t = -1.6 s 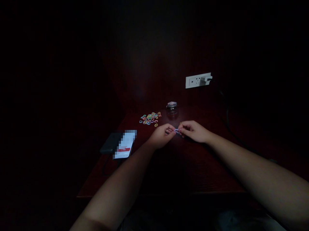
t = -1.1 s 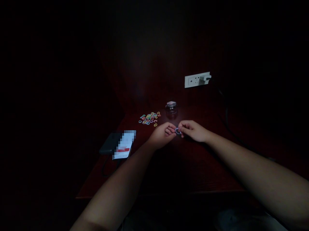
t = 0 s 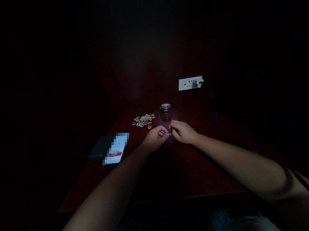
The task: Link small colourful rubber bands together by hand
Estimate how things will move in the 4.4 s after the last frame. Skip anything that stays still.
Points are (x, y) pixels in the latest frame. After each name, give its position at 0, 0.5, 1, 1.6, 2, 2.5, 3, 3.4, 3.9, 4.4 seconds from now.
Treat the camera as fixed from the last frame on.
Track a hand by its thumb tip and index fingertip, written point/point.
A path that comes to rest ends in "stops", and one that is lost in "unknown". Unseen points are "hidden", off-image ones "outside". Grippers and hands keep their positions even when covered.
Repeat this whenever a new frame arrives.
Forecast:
left hand: (169, 136)/(168, 134) (168, 132)/(166, 131) (168, 133)/(166, 131) (168, 133)/(167, 132) (168, 133)/(167, 131) (167, 132)/(167, 131) (167, 134)/(167, 131) (167, 132)/(167, 131) (164, 129)/(166, 129) (167, 131)/(167, 132)
right hand: (173, 130)/(169, 131) (170, 134)/(168, 134) (168, 131)/(167, 130) (168, 132)/(169, 134) stops

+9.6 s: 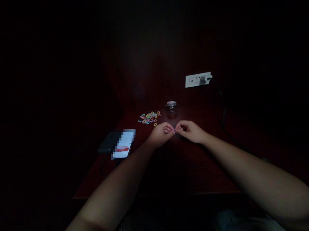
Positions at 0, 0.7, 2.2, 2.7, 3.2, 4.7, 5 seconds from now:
right hand: (176, 132)/(177, 132) (176, 130)/(178, 133) (177, 127)/(179, 129) (178, 126)/(180, 128) (176, 130)/(178, 131) stops

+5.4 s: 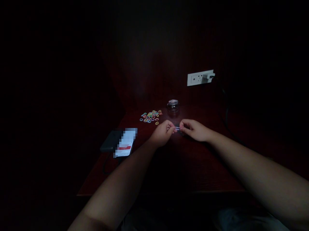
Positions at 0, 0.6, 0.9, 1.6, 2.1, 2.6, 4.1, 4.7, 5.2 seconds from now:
left hand: (175, 128)/(175, 129) (178, 130)/(176, 129) (179, 132)/(177, 133) (179, 134)/(177, 134) (178, 131)/(177, 131) (178, 131)/(176, 133) (176, 136)/(177, 135) (176, 136)/(176, 136) (178, 134)/(176, 133)

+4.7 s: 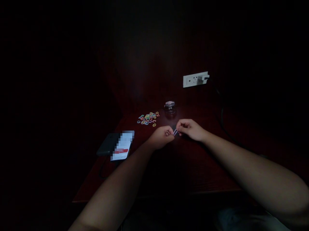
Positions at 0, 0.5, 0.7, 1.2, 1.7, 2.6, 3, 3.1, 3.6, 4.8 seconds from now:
left hand: (173, 138)/(173, 137) (175, 135)/(174, 134) (175, 135)/(174, 135) (174, 132)/(173, 132) stops
right hand: (176, 130)/(178, 131) (175, 131)/(177, 132) (175, 132)/(175, 129) (175, 134)/(173, 130) (175, 131)/(173, 127) (175, 130)/(175, 130) stops

